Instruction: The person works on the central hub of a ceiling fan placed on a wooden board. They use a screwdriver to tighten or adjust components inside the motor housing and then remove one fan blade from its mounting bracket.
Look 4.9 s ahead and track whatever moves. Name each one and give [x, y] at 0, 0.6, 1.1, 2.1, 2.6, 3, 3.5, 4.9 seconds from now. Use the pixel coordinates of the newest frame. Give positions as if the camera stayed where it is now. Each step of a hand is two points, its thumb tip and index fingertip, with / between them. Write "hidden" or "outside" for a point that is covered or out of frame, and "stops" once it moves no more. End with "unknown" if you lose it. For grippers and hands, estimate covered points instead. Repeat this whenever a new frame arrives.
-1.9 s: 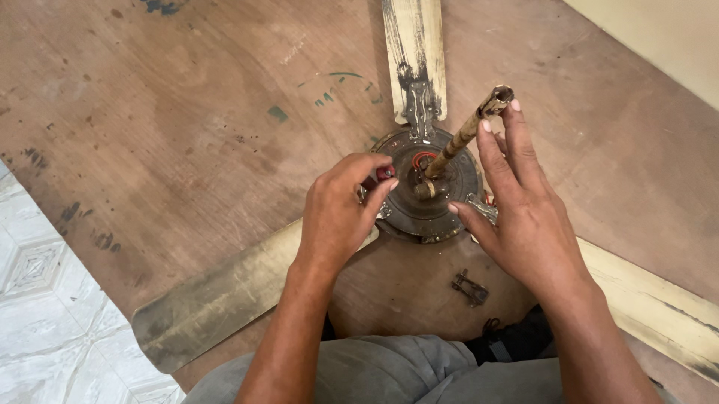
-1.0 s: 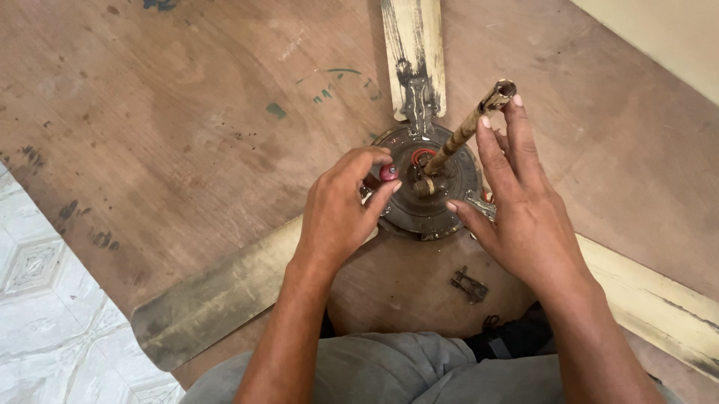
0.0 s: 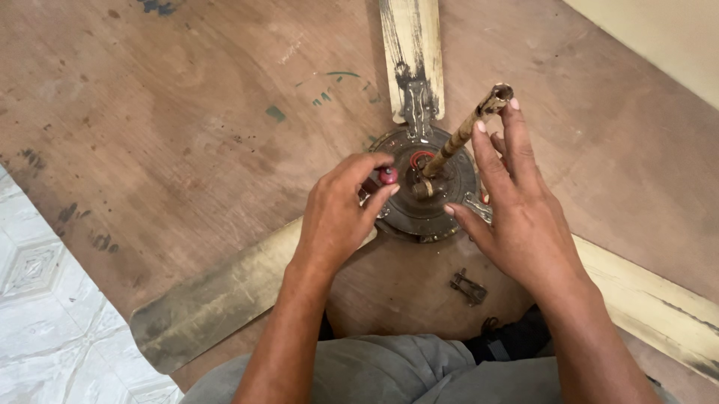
red-handled screwdriver: [385, 176] [382, 175] [379, 175] [381, 175] [387, 182] [391, 185] [398, 187] [398, 198]
left hand: [391, 189]/[385, 159] [384, 188]/[384, 158] [390, 187]/[389, 145] [395, 191]/[379, 167] [400, 196]/[391, 165] [402, 199]/[393, 167] [406, 197]/[410, 159] [400, 212]/[397, 195]
right hand: [453, 210]/[477, 125] [451, 209]/[475, 127] [448, 210]/[472, 130] [446, 213]/[469, 131] [445, 212]/[465, 136] [445, 213]/[463, 135] [444, 214]/[460, 136] [411, 213]/[401, 181]

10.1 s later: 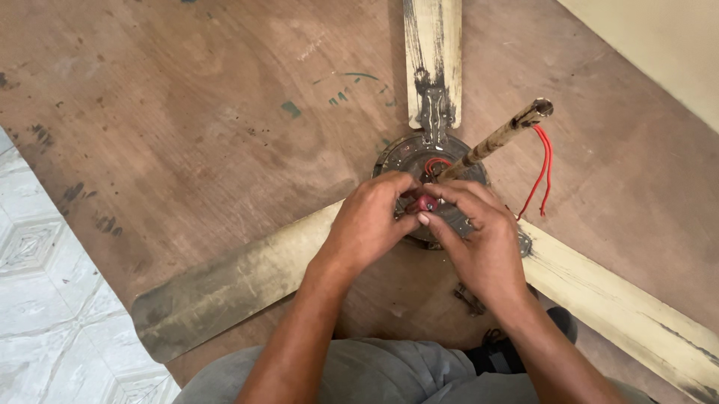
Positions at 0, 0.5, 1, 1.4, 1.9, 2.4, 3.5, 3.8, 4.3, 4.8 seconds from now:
left hand: [422, 222]/[413, 197] [417, 222]/[412, 193] [416, 211]/[418, 188] [416, 208]/[424, 182] [415, 207]/[424, 182] [412, 208]/[421, 183] [412, 209]/[417, 181] [411, 210]/[410, 183] stops

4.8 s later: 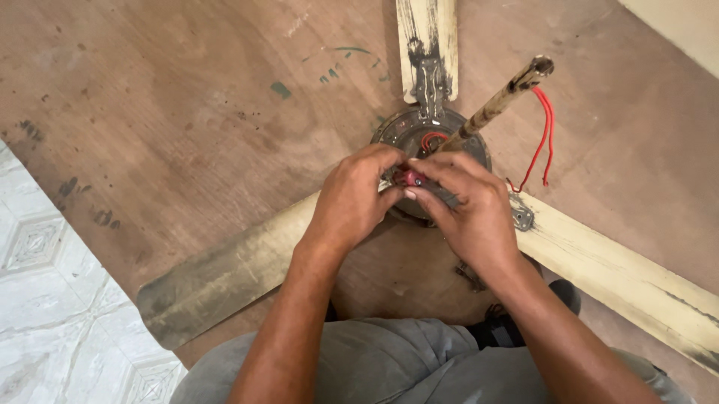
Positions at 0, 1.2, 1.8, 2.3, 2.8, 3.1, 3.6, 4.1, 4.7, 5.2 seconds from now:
red-handled screwdriver: [412, 178] [463, 277] [449, 283] [449, 340] stops
small metal screw: hidden hidden hidden [423, 246] [447, 267] [445, 250] stops
left hand: [404, 192]/[402, 164] [375, 188]/[381, 174] [380, 176]/[379, 169] [419, 236]/[421, 223] [441, 267]/[443, 255] [443, 260]/[442, 249] [442, 255]/[441, 241] stops
right hand: [414, 191]/[414, 159] [419, 293]/[400, 263] [391, 289]/[388, 285] [445, 255]/[440, 239] [455, 270]/[447, 258] [451, 259]/[446, 248] [451, 254]/[447, 244] [452, 254]/[450, 245] [453, 261]/[446, 242] [454, 253]/[447, 239]

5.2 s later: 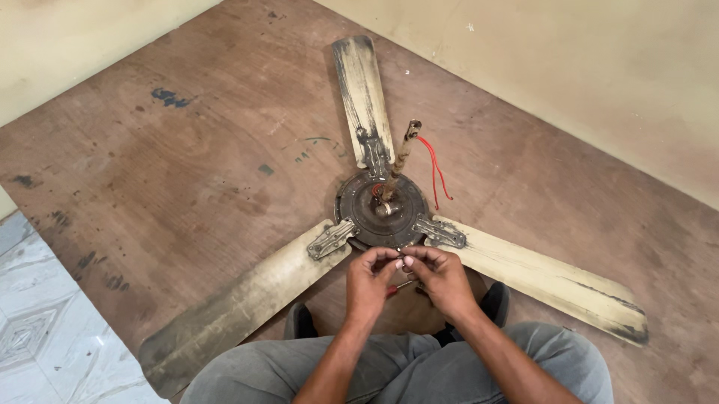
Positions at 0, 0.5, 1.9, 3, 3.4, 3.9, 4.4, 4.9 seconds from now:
left hand: [398, 261]/[398, 256] [398, 257]/[403, 253] [402, 262]/[403, 255] [377, 260]/[368, 253] [354, 234]/[347, 221] [357, 235]/[356, 226] [356, 236]/[352, 227] [354, 234]/[350, 227]
right hand: [409, 260]/[403, 253] [407, 263]/[403, 254] [409, 256]/[402, 253] [612, 325]/[619, 312] [645, 351]/[659, 336] [621, 320]/[638, 294] [395, 313]/[391, 289] [398, 321]/[398, 300]

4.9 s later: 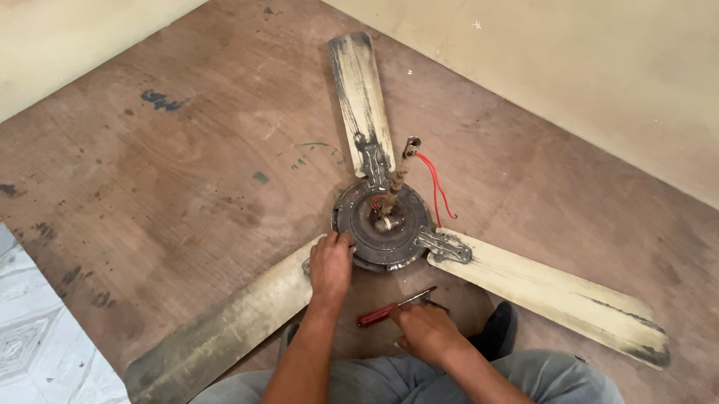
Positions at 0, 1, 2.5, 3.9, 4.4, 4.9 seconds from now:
left hand: [354, 248]/[349, 240] [356, 249]/[349, 241] [348, 249]/[346, 246] [387, 267]/[395, 269] [382, 277]/[381, 269] [402, 278]/[401, 266]
right hand: [399, 344]/[399, 320] [395, 346]/[396, 323] [394, 346]/[394, 323] [398, 275]/[396, 252] [407, 269]/[400, 262] [408, 269]/[399, 280]

